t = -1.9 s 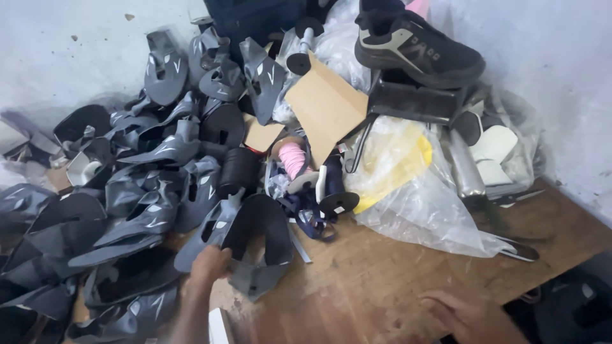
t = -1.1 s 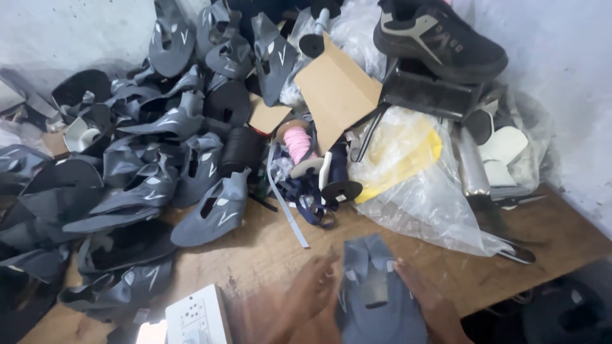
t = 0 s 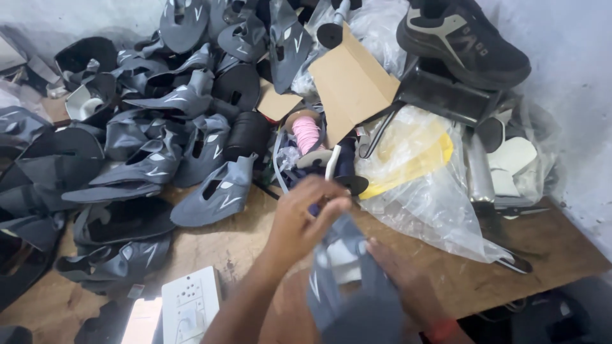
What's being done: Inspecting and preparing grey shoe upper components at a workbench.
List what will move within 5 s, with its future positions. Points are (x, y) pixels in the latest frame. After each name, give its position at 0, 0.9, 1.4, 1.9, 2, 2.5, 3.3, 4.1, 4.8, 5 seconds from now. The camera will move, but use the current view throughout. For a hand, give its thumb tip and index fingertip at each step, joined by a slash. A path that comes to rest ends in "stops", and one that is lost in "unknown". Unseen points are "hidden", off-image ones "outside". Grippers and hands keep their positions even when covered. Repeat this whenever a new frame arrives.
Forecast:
grey shoe upper: (352, 282) (359, 227) (363, 233) (354, 219) (360, 219) (369, 218) (372, 240) (377, 241) (362, 226) (365, 241)
left hand: (344, 216)/(349, 212) (345, 245)/(346, 237) (366, 238)/(364, 222) (358, 274)/(353, 257) (358, 274)/(354, 252) (363, 268)/(356, 245) (368, 266)/(367, 254) (378, 274)/(374, 260) (344, 257)/(353, 250) (348, 268)/(353, 261)
right hand: (380, 273)/(366, 251) (359, 253)/(362, 243) (363, 249)/(366, 241) (353, 247)/(349, 242) (360, 244)/(357, 241) (358, 236)/(362, 232) (371, 255)/(365, 253) (373, 258)/(370, 254) (374, 265)/(371, 252) (367, 268)/(364, 247)

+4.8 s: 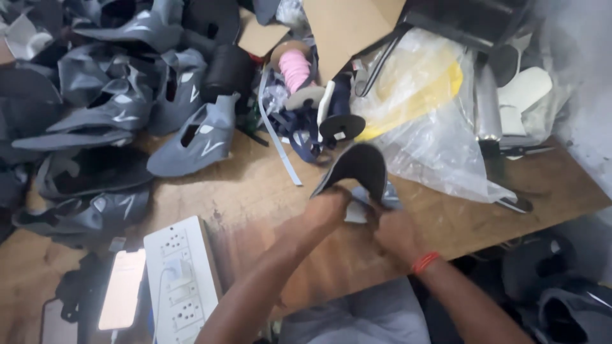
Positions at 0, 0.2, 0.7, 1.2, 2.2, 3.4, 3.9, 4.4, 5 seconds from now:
grey shoe upper: (359, 176) (362, 191) (364, 193) (359, 201) (371, 204) (375, 196) (327, 187) (341, 199) (343, 201)
left hand: (340, 208)/(350, 201) (344, 219)/(350, 212) (359, 206)/(355, 167) (357, 201)/(356, 199) (365, 258)/(368, 244) (347, 211)/(349, 205) (333, 200)/(335, 196) (347, 198)/(349, 183) (341, 211)/(346, 191)
right hand: (371, 215)/(368, 202) (364, 218)/(361, 197) (375, 217)/(372, 211) (367, 220)/(363, 200) (388, 222)/(380, 197) (363, 219)/(361, 197) (351, 196)/(351, 189) (366, 212)/(359, 201) (354, 222)/(356, 206)

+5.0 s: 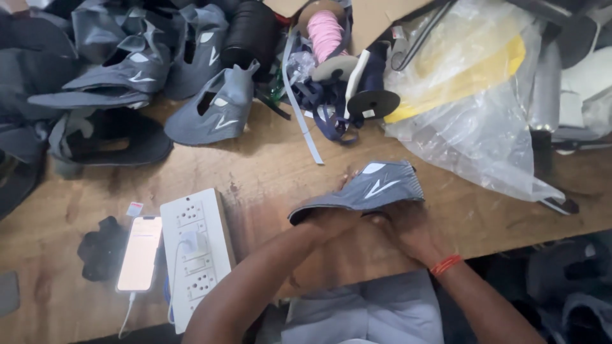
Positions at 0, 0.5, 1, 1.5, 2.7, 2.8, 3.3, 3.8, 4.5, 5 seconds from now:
grey shoe upper: (363, 192) (367, 188) (372, 198) (375, 196) (392, 185) (393, 185) (406, 186) (412, 191) (415, 193) (401, 196)
left hand: (360, 202)/(368, 182) (358, 202)/(361, 179) (360, 221)/(363, 204) (375, 232)/(375, 214) (354, 192)/(361, 173) (358, 192)/(361, 173) (363, 200)/(362, 190) (368, 223)/(363, 227) (394, 244)/(392, 204) (398, 264)/(380, 241)
right hand: (374, 218)/(378, 200) (366, 227)/(374, 199) (381, 214)/(383, 201) (375, 207)/(371, 190) (379, 194)/(367, 170) (379, 189)/(370, 169) (382, 194)/(385, 173) (399, 197)/(390, 183) (397, 217)/(388, 208) (370, 214)/(356, 200)

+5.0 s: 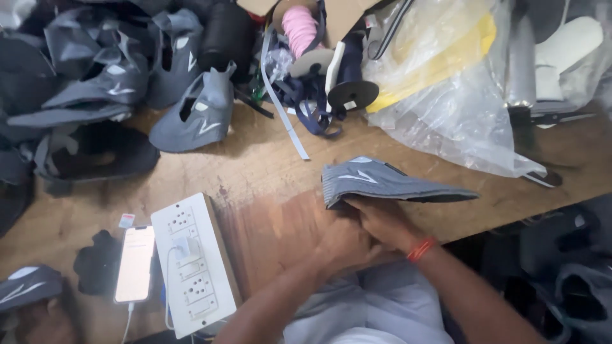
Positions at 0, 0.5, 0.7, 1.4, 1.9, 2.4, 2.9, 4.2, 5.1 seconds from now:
grey shoe upper: (387, 184) (377, 179) (373, 170) (422, 218) hidden hidden hidden hidden hidden
grey shoe upper: (195, 116) (195, 116) (195, 116) (195, 116) (195, 116) (200, 115) (346, 244) (371, 179) (329, 164)
left hand: (389, 252)/(370, 231) (375, 236)/(365, 205) (348, 234)/(339, 202) (448, 301)/(477, 294) (401, 201)/(419, 177) (220, 130)/(204, 111) (367, 207)/(352, 196) (402, 260)/(387, 247) (341, 201)/(339, 189)
right hand: (358, 205)/(344, 193) (314, 213)/(328, 194) (372, 199)/(370, 180) (388, 229)/(379, 229) (377, 232)/(379, 227) (368, 231)/(369, 225) (397, 222)/(392, 195) (384, 212)/(381, 194) (348, 196)/(340, 183)

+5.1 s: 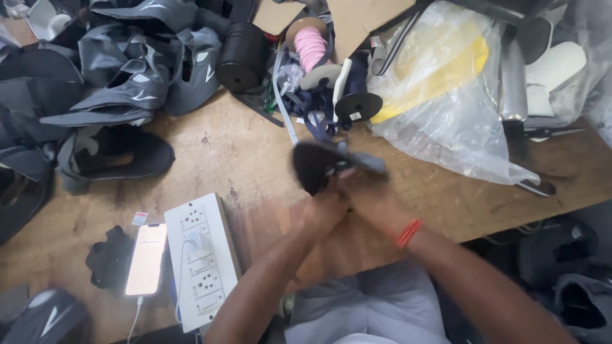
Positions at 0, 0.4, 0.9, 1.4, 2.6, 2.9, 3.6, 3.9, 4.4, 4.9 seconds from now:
grey shoe upper: (337, 165) (380, 156) (380, 165) (385, 156) (377, 162) (377, 165) (378, 159) (375, 174) stops
left hand: (348, 201)/(345, 190) (365, 180)/(368, 169) (370, 201)/(370, 182) (377, 203)/(378, 180) (375, 177)/(377, 161) (376, 174)/(378, 162) (363, 182)/(369, 175) (375, 194)/(379, 176) (377, 172)/(376, 157) (361, 195)/(366, 182)
right hand: (355, 196)/(346, 184) (382, 187)/(386, 172) (380, 188)/(381, 186) (385, 178)/(383, 178) (376, 172)/(366, 159) (376, 181)/(372, 173) (386, 203)/(379, 186) (377, 211)/(383, 211) (383, 197)/(380, 186) (379, 203)/(384, 201)

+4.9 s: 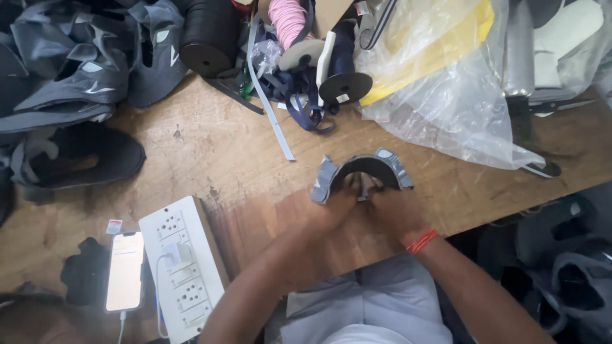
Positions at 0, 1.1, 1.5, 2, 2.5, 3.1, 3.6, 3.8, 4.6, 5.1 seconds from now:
grey shoe upper: (361, 172) (366, 177) (378, 174) (329, 177) (334, 190) (342, 178) (340, 179) (342, 185) (349, 187) (325, 201)
left hand: (351, 193)/(355, 179) (355, 224)/(355, 225) (349, 207)/(352, 203) (333, 184)/(339, 173) (335, 184)/(336, 169) (355, 165)/(351, 159) (344, 185)/(343, 168) (333, 193)/(332, 172) (343, 226)/(345, 215) (359, 230)/(364, 204)
right hand: (370, 201)/(375, 198) (384, 226)/(376, 183) (392, 196)/(386, 176) (354, 203)/(352, 189) (360, 195)/(355, 183) (369, 186)/(366, 174) (371, 203)/(365, 185) (363, 207)/(363, 197) (356, 207)/(349, 191) (352, 186)/(346, 158)

